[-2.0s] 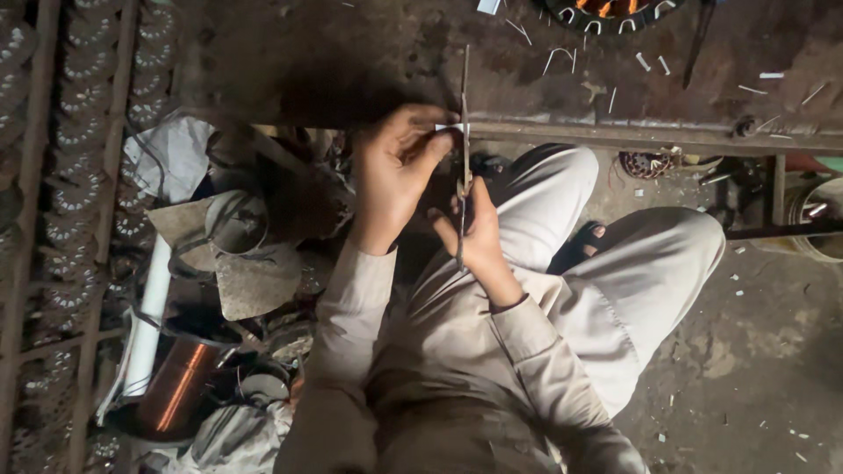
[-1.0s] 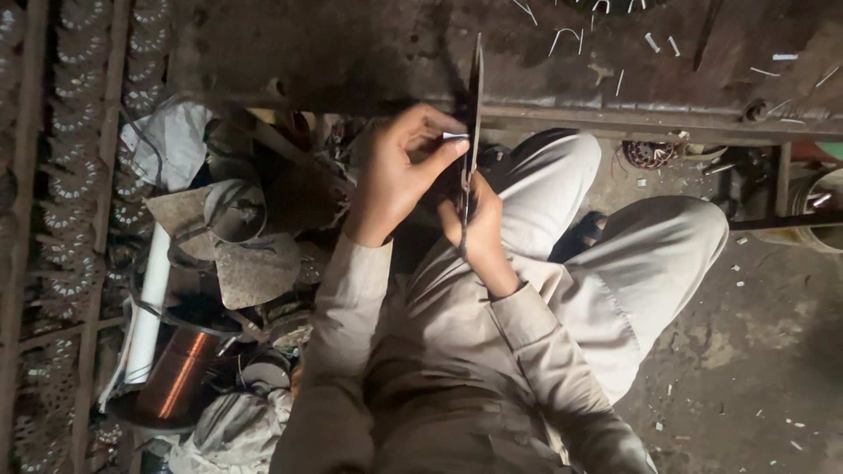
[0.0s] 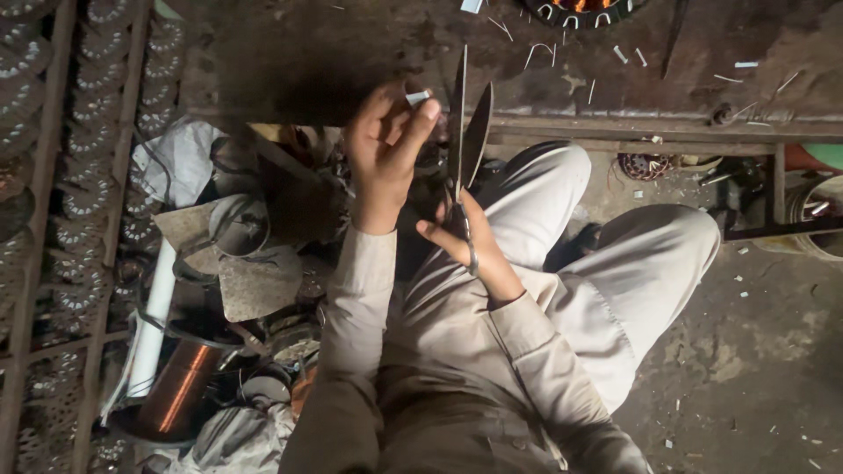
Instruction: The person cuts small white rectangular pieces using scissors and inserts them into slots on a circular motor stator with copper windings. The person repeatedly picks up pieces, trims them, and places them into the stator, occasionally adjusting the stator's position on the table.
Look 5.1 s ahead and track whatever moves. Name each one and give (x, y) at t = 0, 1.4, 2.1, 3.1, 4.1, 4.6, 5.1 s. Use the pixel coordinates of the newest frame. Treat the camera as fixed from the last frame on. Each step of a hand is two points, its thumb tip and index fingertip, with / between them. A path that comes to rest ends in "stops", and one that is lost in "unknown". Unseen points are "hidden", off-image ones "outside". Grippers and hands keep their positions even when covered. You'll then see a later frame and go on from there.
large metal scissors: (458, 187) (457, 193) (455, 193) (452, 192) (435, 199) (426, 203) (435, 212)
small white insulation piece: (418, 97) (448, 111) (449, 112) (444, 109) hidden hidden (423, 121)
right hand: (421, 228)/(441, 215) (426, 234)/(450, 229) (423, 232)/(440, 221) (431, 233)/(449, 233) (385, 258)/(396, 229) (411, 258)/(422, 209) (409, 255)/(432, 253)

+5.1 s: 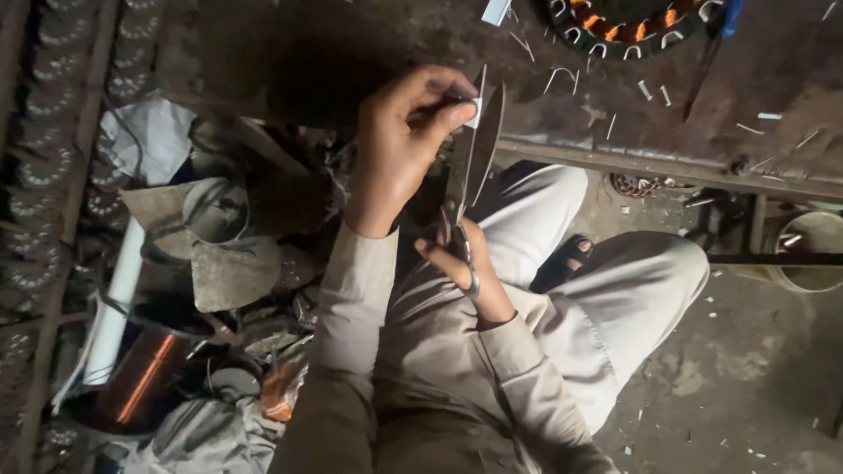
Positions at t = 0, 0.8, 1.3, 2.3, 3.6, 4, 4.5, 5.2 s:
large metal scissors: (461, 208) (465, 211) (462, 211) (490, 349) stops
small white insulation piece: (473, 112) (481, 118) (480, 119) (578, 255) (585, 263) (535, 147) hidden hidden
left hand: (470, 111)/(466, 93) (477, 116)/(472, 98) (474, 115)/(471, 97) (553, 254)/(562, 232) (571, 261)/(564, 253) (503, 130)/(508, 112) (478, 69)/(482, 65) (464, 48)/(466, 36)
right hand: (424, 248)/(448, 248) (438, 243)/(455, 243) (440, 243)/(456, 246) (572, 294)/(592, 282) (606, 281)/(608, 274) (560, 204)/(584, 178) (544, 137)/(556, 125) (549, 124)/(566, 116)

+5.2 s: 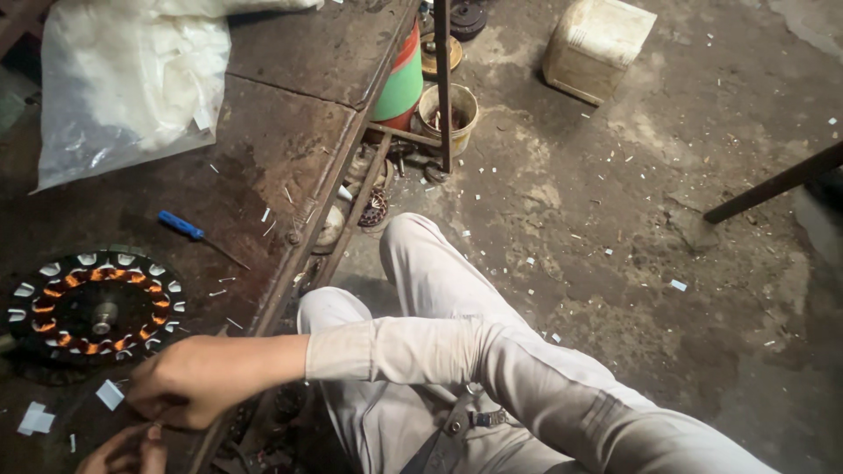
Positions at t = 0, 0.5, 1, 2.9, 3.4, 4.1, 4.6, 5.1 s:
motor stator with copper windings: (99, 311) (99, 311) (99, 311) (99, 311) (99, 311) (128, 234) (135, 240) (137, 247)
small white insulation piece: hidden hidden hidden (132, 432) (148, 418) hidden hidden (64, 280)
left hand: (162, 434)/(156, 428) (155, 427)/(134, 417) (153, 438)/(131, 440) (49, 450)/outside (66, 348)/(37, 336) (53, 295)/(5, 265) (102, 318)/(50, 281) (112, 322)/(60, 284)
right hand: (169, 425)/(165, 411) (153, 427)/(131, 417) (152, 434)/(143, 422) (146, 447)/(124, 428) (158, 441)/(151, 420) (94, 286)/(100, 275) (79, 267)/(77, 254) (88, 294)/(54, 272)

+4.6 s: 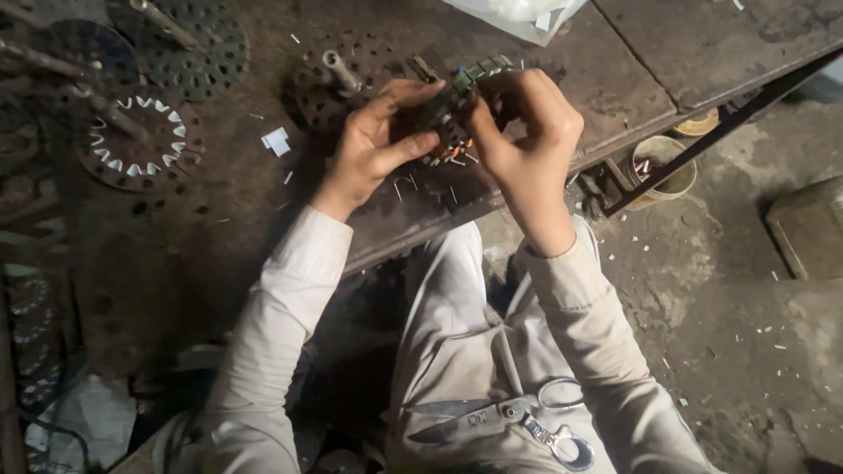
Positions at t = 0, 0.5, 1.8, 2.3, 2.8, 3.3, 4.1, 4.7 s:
motor stator with copper windings: (464, 105) (455, 111) (451, 119) (428, 110) (431, 124) (432, 132) (433, 131) (446, 161)
small white insulation piece: hidden (473, 103) (466, 113) (443, 121) (446, 133) (447, 143) (447, 141) hidden
left hand: (435, 143)/(437, 93) (431, 151)/(436, 100) (421, 156)/(427, 109) (441, 143)/(416, 103) (441, 150)/(425, 118) (445, 153)/(430, 115) (437, 150)/(430, 119) (452, 179)/(451, 143)
right hand: (478, 101)/(491, 92) (466, 123)/(484, 94) (472, 112)/(494, 93) (458, 126)/(462, 90) (456, 132)/(468, 108) (456, 139)/(469, 114) (466, 134)/(479, 105) (473, 164)/(488, 143)

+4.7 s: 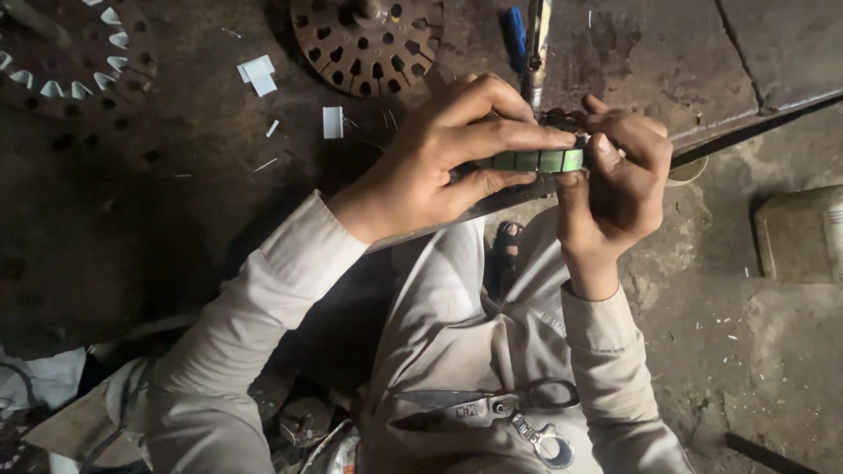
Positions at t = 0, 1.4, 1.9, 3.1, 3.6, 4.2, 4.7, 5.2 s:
large metal scissors: (499, 407) (499, 407) (494, 403) (379, 282) (366, 289) (365, 299) (368, 296) (373, 292)
motor stator with copper windings: (533, 155) (519, 91) (454, 228) stops
small white insulation piece: (332, 122) (332, 122) hidden (305, 187) (311, 222) (317, 260) (336, 253) (333, 262)
left hand: (534, 185)/(560, 147) (436, 32)/outside (388, 29)/outside (338, 200)/(307, 178) (315, 285)/(308, 253) (322, 275)/(310, 257) (330, 269)/(319, 261) (336, 276)/(322, 268)
right hand: (566, 167)/(599, 147) (578, 170)/(614, 126) (545, 415)/(533, 381) (362, 308)/(387, 310) (349, 325)/(346, 289) (335, 337)/(349, 302) (342, 328)/(346, 294) (361, 315)/(366, 304)

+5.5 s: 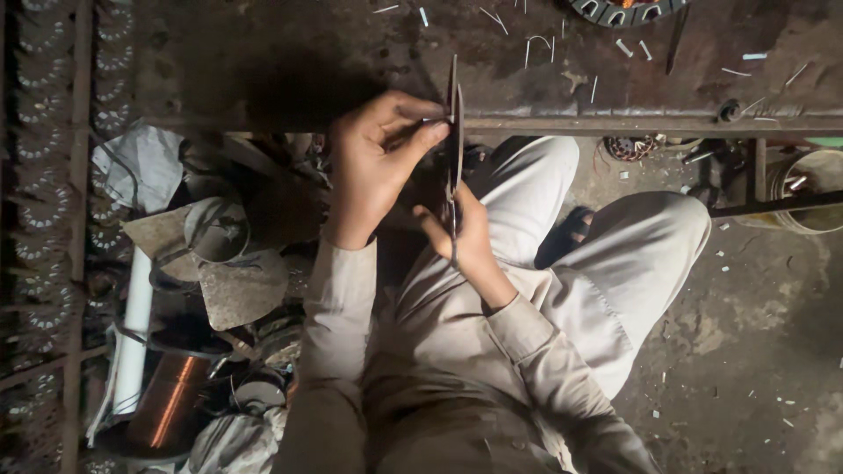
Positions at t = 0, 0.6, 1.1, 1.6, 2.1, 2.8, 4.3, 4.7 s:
small white insulation piece: (440, 120) (436, 139) (437, 128) (435, 127) (424, 143) (417, 128) (441, 97) (449, 73)
left hand: (439, 127)/(433, 113) (437, 146)/(433, 133) (420, 137)/(416, 120) (429, 135)/(424, 120) (434, 145)/(432, 130) (416, 140)/(407, 118) (437, 107)/(427, 79) (447, 73)/(441, 50)
right hand: (421, 213)/(436, 202) (422, 207)/(432, 199) (410, 211)/(432, 191) (427, 214)/(439, 207) (416, 214)/(431, 177) (419, 210)/(435, 198) (411, 224)/(432, 213) (411, 224)/(436, 222)

